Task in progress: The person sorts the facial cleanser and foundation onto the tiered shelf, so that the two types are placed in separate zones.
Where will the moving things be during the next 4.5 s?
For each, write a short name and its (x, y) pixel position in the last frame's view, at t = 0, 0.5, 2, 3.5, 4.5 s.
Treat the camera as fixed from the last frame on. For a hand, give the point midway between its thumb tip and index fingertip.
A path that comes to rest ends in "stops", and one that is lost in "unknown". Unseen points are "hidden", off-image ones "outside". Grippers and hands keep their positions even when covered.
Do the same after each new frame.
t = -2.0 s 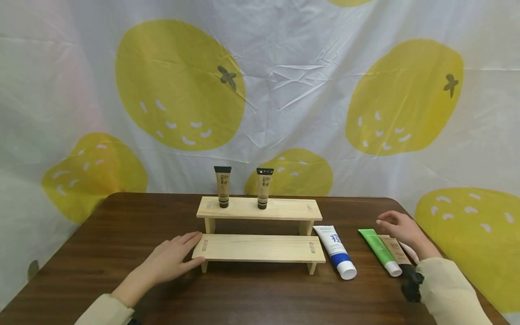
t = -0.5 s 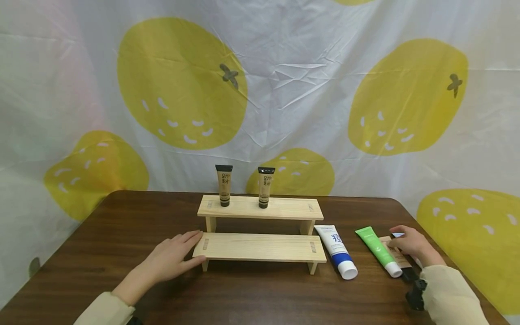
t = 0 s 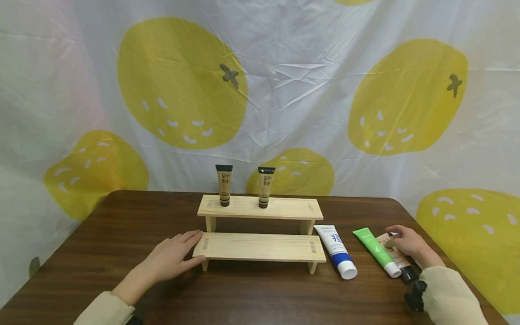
beige BB cream tube with black cap: (396, 255) (395, 252) (390, 240) (369, 229) (353, 221)
right hand: (383, 233) (383, 229) (382, 216) (369, 207) (354, 201)

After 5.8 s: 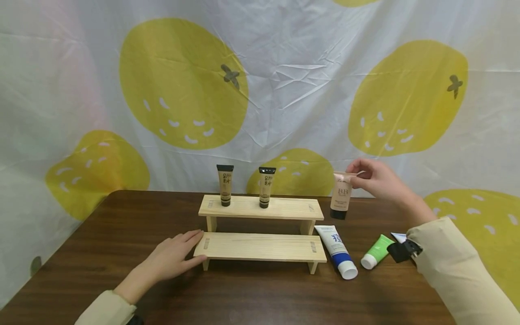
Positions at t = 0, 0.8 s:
beige BB cream tube with black cap: (341, 195) (327, 189)
right hand: (345, 176) (332, 169)

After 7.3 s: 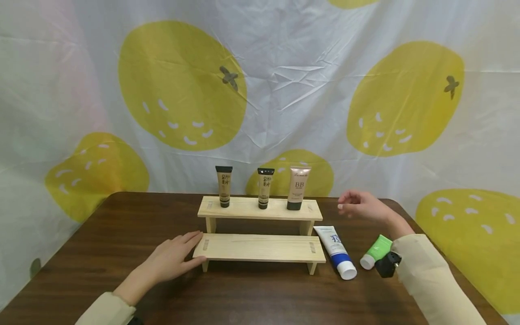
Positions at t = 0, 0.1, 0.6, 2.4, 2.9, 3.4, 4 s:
right hand: (338, 203) (337, 206) (336, 215) (332, 227) (330, 228) stops

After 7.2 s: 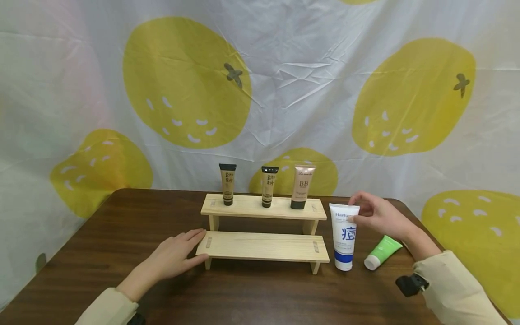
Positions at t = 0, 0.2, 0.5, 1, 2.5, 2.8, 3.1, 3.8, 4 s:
white and blue facial cleanser tube: (344, 237) (344, 231) (344, 224) (342, 218) (302, 220) (290, 220) (277, 223) (252, 219) (245, 218)
right hand: (345, 211) (347, 206) (349, 200) (349, 194) (311, 196) (299, 196) (287, 198) (262, 195) (257, 194)

